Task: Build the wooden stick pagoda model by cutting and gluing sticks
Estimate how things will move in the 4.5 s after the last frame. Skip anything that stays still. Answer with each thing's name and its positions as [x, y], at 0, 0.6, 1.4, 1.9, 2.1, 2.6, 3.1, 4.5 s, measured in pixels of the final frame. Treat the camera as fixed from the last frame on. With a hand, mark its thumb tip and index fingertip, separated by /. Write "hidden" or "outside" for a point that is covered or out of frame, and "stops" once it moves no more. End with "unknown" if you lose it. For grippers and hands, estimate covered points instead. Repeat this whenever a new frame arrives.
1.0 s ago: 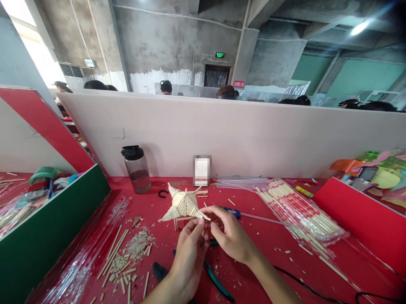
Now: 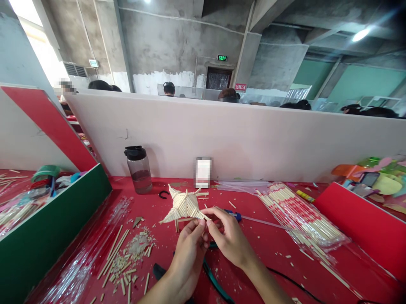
left hand: [220, 217]/[218, 221] [220, 218]/[218, 224] [220, 218]/[218, 223] [220, 216]/[219, 225] [219, 216]/[218, 225] [220, 217]/[217, 223] [221, 217]/[218, 223] [179, 246]/[172, 246]
right hand: [221, 217]/[212, 211] [217, 212]/[215, 215] [217, 212]/[215, 216] [218, 215]/[215, 215] [218, 215]/[215, 215] [217, 214]/[215, 215] [220, 212]/[215, 215] [208, 261]/[210, 263]

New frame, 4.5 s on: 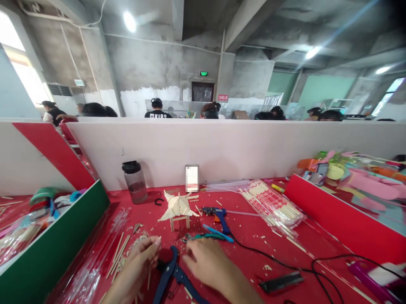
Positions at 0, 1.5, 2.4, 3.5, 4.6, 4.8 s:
blue hot glue gun: [218, 215] [220, 212] [220, 230] stops
left hand: [177, 237]/[172, 240] [194, 227]/[189, 230] [196, 235]/[193, 239] [198, 231]/[195, 236] stops
right hand: [201, 249]/[204, 251] [232, 212]/[226, 221] [228, 227]/[235, 232] [229, 228]/[230, 230] [228, 227]/[232, 230] [228, 227]/[234, 232]

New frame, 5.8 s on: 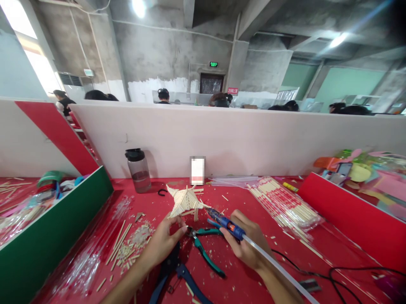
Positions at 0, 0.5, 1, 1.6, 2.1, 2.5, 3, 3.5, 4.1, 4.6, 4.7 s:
blue hot glue gun: [228, 226] [229, 225] [228, 224] [228, 224] [228, 226] [228, 226] [228, 228] [233, 227] [229, 227] [236, 224] [243, 219]
right hand: [235, 224]/[243, 231] [236, 224]/[239, 226] [236, 223]/[242, 230] [236, 222]/[244, 229] [235, 225]/[239, 228] [237, 225]/[243, 231] [235, 226]/[243, 231] [242, 227]/[248, 233] [236, 227]/[244, 235] [250, 224]/[242, 233] [261, 220]/[246, 231]

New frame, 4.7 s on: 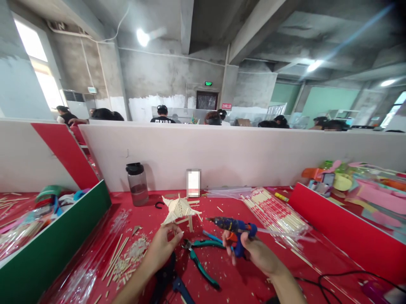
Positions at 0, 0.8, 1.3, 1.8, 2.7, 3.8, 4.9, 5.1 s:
blue hot glue gun: [235, 228] [235, 211] [221, 214] [213, 213] stops
left hand: [197, 227]/[194, 232] [189, 228]/[186, 232] [200, 234]/[196, 240] [206, 221]/[203, 227] [209, 218]/[208, 222] [209, 219]/[209, 224] [209, 233]/[207, 238] [195, 244]/[189, 254]
right hand: [251, 228]/[239, 240] [246, 216]/[246, 217] [237, 219]/[239, 218] [228, 212]/[229, 206] [210, 218]/[201, 209] [208, 219]/[201, 211] [207, 223]/[201, 210] [205, 219]/[200, 211]

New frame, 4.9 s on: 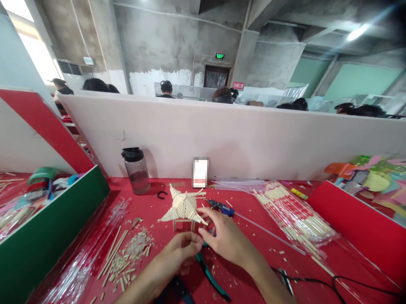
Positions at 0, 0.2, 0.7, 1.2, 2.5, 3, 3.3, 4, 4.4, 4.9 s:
left hand: [218, 240]/[214, 241] [199, 248]/[192, 257] [182, 224]/[181, 214] [192, 225]/[193, 222] [188, 217]/[187, 220] [167, 216]/[171, 213] [154, 243]/[162, 238] [157, 246]/[163, 248] [151, 243]/[159, 245] [143, 267]/[151, 262]
right hand: [215, 225]/[208, 208] [212, 220]/[207, 209] [213, 218]/[206, 209] [213, 217]/[206, 207] [210, 230]/[205, 206] [218, 230]/[214, 209] [218, 234]/[214, 234] [219, 234]/[215, 237] [218, 235]/[214, 239] [204, 259]/[196, 261]

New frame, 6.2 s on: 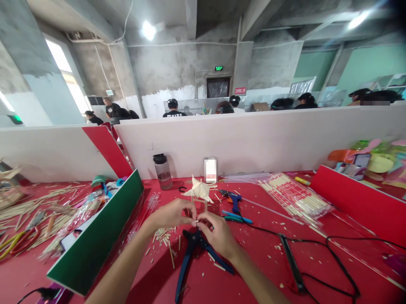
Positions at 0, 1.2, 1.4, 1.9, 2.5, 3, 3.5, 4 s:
short wooden stick piece: [196, 221] [199, 221] [198, 219] [199, 216] [188, 226] [197, 227] stops
left hand: [210, 221]/[208, 219] [212, 216]/[212, 219] [209, 215]/[210, 217] [211, 213]/[210, 215] [200, 219]/[201, 227] [211, 225]/[211, 223] [210, 225]/[212, 227] [207, 224]/[207, 228]
right hand: [210, 218]/[208, 220] [211, 218]/[213, 220] [211, 216]/[212, 221] [212, 214]/[211, 218] [214, 217]/[215, 220] [210, 222]/[210, 226] [210, 224]/[211, 229] [212, 216]/[214, 223]

